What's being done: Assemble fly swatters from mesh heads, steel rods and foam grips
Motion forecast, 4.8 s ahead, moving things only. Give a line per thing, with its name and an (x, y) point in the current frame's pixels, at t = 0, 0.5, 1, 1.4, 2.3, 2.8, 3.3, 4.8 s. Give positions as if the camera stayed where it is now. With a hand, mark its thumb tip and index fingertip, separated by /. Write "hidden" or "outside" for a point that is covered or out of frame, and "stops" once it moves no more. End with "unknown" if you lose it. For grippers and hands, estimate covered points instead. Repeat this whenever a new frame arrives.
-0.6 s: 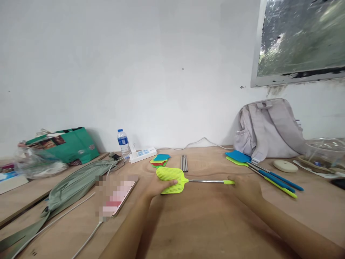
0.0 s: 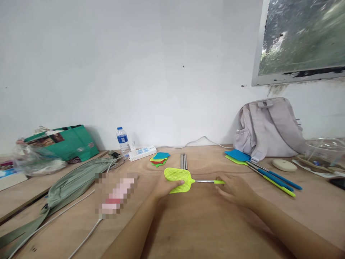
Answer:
yellow-green fly swatter: (196, 181) (237, 152) (257, 166) stops
telescopic steel rod: (187, 161) (187, 161) (187, 161) (187, 161) (193, 169) (212, 169) (226, 168) (216, 170)
blue mesh swatter head: (161, 155) (161, 155) (161, 155) (161, 155) (161, 155) (161, 155) (161, 155) (153, 160)
left hand: (184, 182)/(182, 173) (157, 165)/(157, 165) (157, 167)/(158, 167) (164, 174)/(168, 173) (166, 177)/(171, 177) (176, 185)/(179, 186) (153, 170)/(157, 167) (151, 164)/(149, 162)
right hand: (219, 187)/(216, 185) (252, 163)/(250, 161) (238, 171)/(236, 169) (188, 177)/(186, 171) (194, 175)/(198, 178) (214, 169)/(220, 173) (214, 169)/(219, 169) (211, 169)/(211, 176)

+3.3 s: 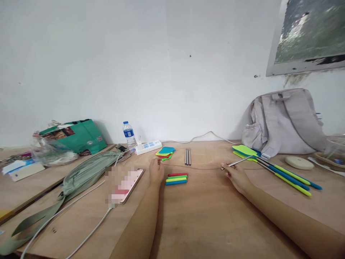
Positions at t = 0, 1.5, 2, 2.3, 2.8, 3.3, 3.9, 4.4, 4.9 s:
telescopic steel rod: (234, 163) (224, 165) (212, 178) (216, 173) (216, 174) (215, 174) (216, 173) (217, 173) (219, 175)
blue mesh swatter head: (167, 150) (158, 154) (173, 165) (183, 172) (183, 172) (183, 172) (183, 171) (184, 172) (186, 173)
left hand: (159, 164)/(163, 160) (157, 158)/(154, 156) (169, 160)/(170, 156) (180, 164)/(180, 161) (181, 164)/(181, 161) (181, 165)/(181, 163) (182, 165)/(180, 163) (182, 165)/(181, 163) (189, 174)/(186, 167)
right hand: (221, 164)/(226, 164) (218, 164)/(218, 171) (218, 185)/(211, 179) (221, 179)/(213, 173) (221, 180)/(214, 175) (222, 180)/(214, 175) (223, 179)/(215, 174) (222, 179)/(214, 175) (224, 179)/(220, 179)

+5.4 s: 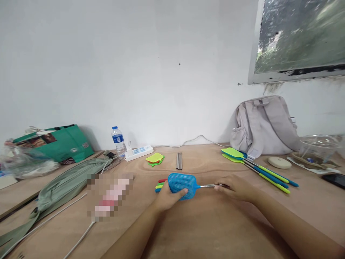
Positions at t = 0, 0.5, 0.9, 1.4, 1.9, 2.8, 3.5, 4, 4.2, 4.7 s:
telescopic steel rod: (213, 186) (214, 190) (209, 185) (225, 167) (234, 170) (225, 174) (225, 174) stops
blue mesh swatter head: (183, 186) (185, 191) (180, 182) (207, 143) (268, 152) (269, 167) (264, 174) (261, 169) (261, 168) (261, 162)
blue foam grip: (160, 191) (160, 191) (160, 191) (160, 191) (171, 190) (175, 195) (201, 166) (196, 156) stops
left hand: (186, 190)/(181, 180) (189, 196)/(190, 191) (185, 185)/(183, 183) (174, 181)/(172, 183) (178, 192)/(178, 193) (175, 198)/(176, 199) (207, 172)/(209, 171) (207, 171)/(210, 174) (208, 172)/(210, 180) (210, 177)/(205, 181)
right hand: (216, 188)/(220, 194) (212, 192)/(218, 199) (207, 188)/(209, 192) (219, 170)/(229, 177) (227, 164)/(224, 170) (216, 174)/(217, 174) (222, 167)/(222, 172) (226, 167)/(227, 171) (225, 168)/(226, 171) (223, 171)/(225, 173)

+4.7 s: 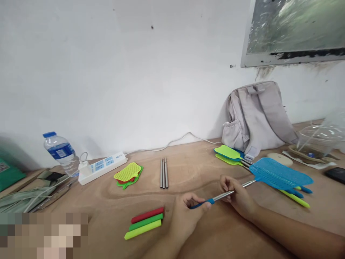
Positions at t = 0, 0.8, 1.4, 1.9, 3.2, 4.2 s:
telescopic steel rod: (233, 191) (243, 217) (215, 184) (229, 202) (222, 212) (210, 198)
blue mesh swatter head: (279, 174) (297, 203) (247, 166) (268, 189) (229, 173) (223, 170)
blue foam grip: (201, 204) (218, 227) (197, 201) (205, 216) (218, 243) (199, 252)
left hand: (211, 203)/(203, 207) (227, 233)/(223, 231) (205, 198)/(198, 200) (211, 216)/(210, 218) (228, 220)/(224, 222) (211, 201)/(214, 208)
right hand: (226, 186)/(229, 190) (223, 218)/(219, 216) (220, 178)/(227, 193) (225, 194)/(224, 197) (212, 200)/(219, 205) (205, 184)/(212, 188)

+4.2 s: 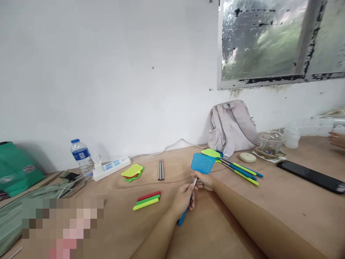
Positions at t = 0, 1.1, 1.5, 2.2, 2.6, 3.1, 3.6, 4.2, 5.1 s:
telescopic steel rod: (194, 184) (194, 182) (202, 182) (206, 177) (195, 174) (181, 167) (176, 168) (174, 181) (178, 179)
blue mesh swatter head: (203, 163) (204, 158) (232, 155) (259, 157) (258, 158) (244, 152) (235, 155) (236, 163) (258, 165)
blue foam grip: (183, 214) hidden hidden hidden (122, 194) (108, 185) (107, 185) (100, 205) (84, 201)
left hand: (193, 184)/(196, 190) (191, 192)/(192, 199) (187, 200)/(187, 205) (177, 191)/(175, 192) (149, 187)/(153, 186) (133, 183)/(129, 178) (132, 178)/(123, 182) (129, 184)/(132, 196) (118, 181)/(118, 196)
right hand: (191, 175)/(196, 178) (197, 162)/(197, 169) (219, 155)/(216, 162) (248, 156)/(243, 161) (245, 154)/(241, 152) (234, 151)/(229, 155) (223, 154)/(219, 157) unknown

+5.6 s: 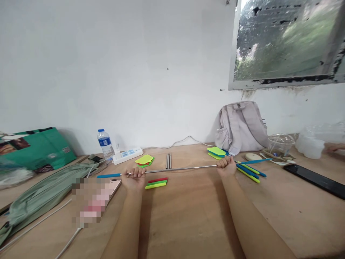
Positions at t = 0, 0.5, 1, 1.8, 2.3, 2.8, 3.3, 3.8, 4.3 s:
telescopic steel rod: (181, 169) (183, 171) (187, 169) (178, 169) (181, 170) (186, 162) (181, 163) (182, 168) (175, 178)
blue mesh swatter head: (255, 161) (254, 163) (264, 163) (255, 156) (261, 158) (258, 155) (255, 153) (256, 156) (257, 165)
blue foam grip: (109, 176) (120, 179) (124, 175) (108, 181) (109, 181) (117, 170) (110, 172) (106, 180) hidden
left hand: (128, 168)/(130, 175) (122, 173)/(123, 179) (126, 170)/(130, 175) (120, 172)/(117, 180) (106, 183)/(114, 179) (117, 170)/(117, 170) (108, 170)/(103, 169) (91, 179)/(98, 179) unknown
right hand: (231, 155)/(229, 165) (243, 157)/(239, 166) (246, 159)/(240, 166) (232, 151)/(231, 161) (235, 155)/(234, 160) unknown

